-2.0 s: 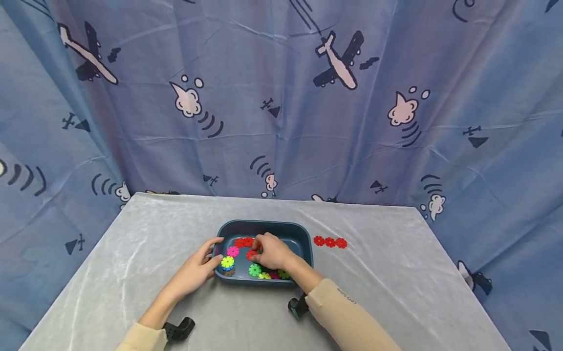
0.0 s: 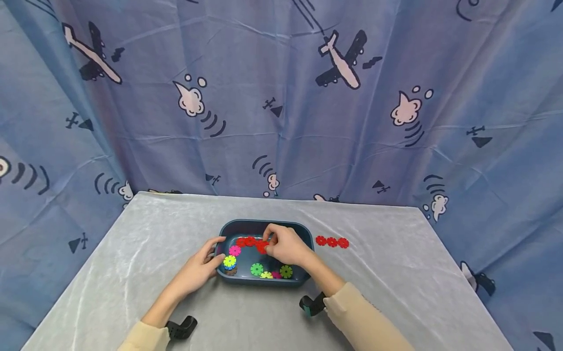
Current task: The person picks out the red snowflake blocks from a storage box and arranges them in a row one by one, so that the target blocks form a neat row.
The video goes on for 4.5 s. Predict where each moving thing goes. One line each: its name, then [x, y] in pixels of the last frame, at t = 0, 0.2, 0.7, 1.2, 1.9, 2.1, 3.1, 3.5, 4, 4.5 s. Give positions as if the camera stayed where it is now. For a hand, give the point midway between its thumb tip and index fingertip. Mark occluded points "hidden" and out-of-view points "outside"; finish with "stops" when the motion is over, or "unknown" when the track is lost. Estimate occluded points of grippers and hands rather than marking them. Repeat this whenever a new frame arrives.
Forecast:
red snowflake block: [262, 248] [271, 245] [295, 240] [321, 236] [350, 238] [354, 242] stops
right hand: [276, 244] [282, 242] [309, 237] [335, 234] [362, 235] [365, 238] [368, 235] [356, 224] [323, 223] [296, 228]

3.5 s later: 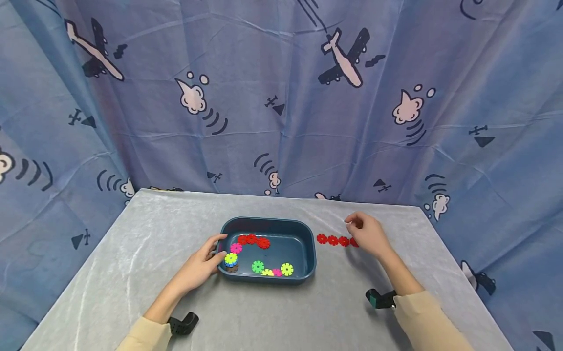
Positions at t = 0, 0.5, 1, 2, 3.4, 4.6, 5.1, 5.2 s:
red snowflake block: [264, 244] [264, 244] [264, 244] [264, 244] [265, 245] [266, 243] [275, 234] [280, 231]
right hand: [357, 223] [324, 222] [297, 227] [275, 239] [274, 245] [278, 240] [286, 233] [291, 231]

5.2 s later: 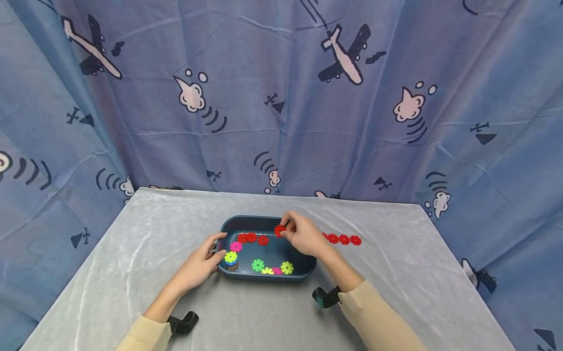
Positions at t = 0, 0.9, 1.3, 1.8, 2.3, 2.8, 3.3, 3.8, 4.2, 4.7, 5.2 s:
red snowflake block: [280, 230] [331, 227] [353, 230] [366, 239] stops
right hand: [291, 230] [342, 224] [364, 227] [377, 235] [379, 237] [379, 232] [356, 223] [328, 219] [305, 222] [285, 228] [274, 235]

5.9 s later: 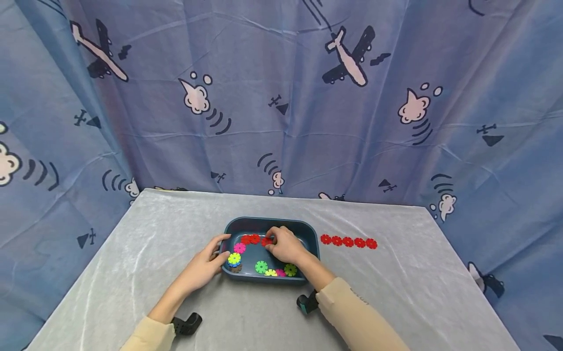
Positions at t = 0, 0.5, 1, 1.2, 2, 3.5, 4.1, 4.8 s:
red snowflake block: [267, 242] [266, 243] [267, 246] [267, 246] [268, 245] [296, 242] [328, 236] [370, 239]
right hand: [275, 242] [276, 243] [275, 245] [275, 246] [277, 244] [306, 240] [341, 234] [381, 236]

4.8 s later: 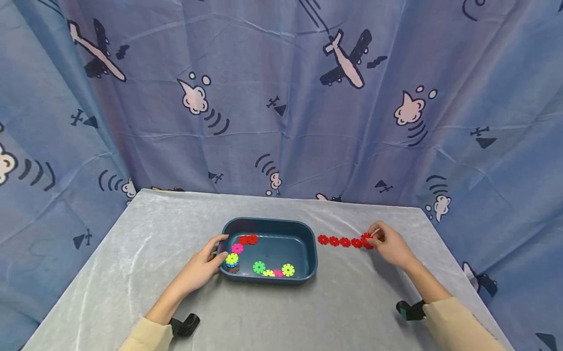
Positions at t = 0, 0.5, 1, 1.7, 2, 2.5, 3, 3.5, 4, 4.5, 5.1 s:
red snowflake block: [367, 239] [380, 244] stops
right hand: [378, 236] [391, 242] [392, 241] [367, 225] [347, 221] [315, 223] [289, 228] [274, 231] [265, 232] [262, 239] [262, 243]

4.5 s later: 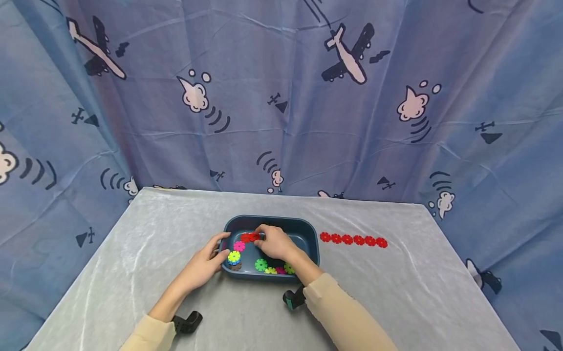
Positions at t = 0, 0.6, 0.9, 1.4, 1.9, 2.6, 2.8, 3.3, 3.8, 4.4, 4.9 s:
red snowflake block: [254, 237] [255, 241] [258, 244] [257, 246] [259, 245] [266, 240] [275, 237] [303, 231] [338, 235] [374, 235] [394, 241]
right hand: [264, 237] [264, 241] [266, 244] [266, 246] [267, 244] [277, 239] [284, 236] [312, 231] [347, 234] [385, 234] [405, 240]

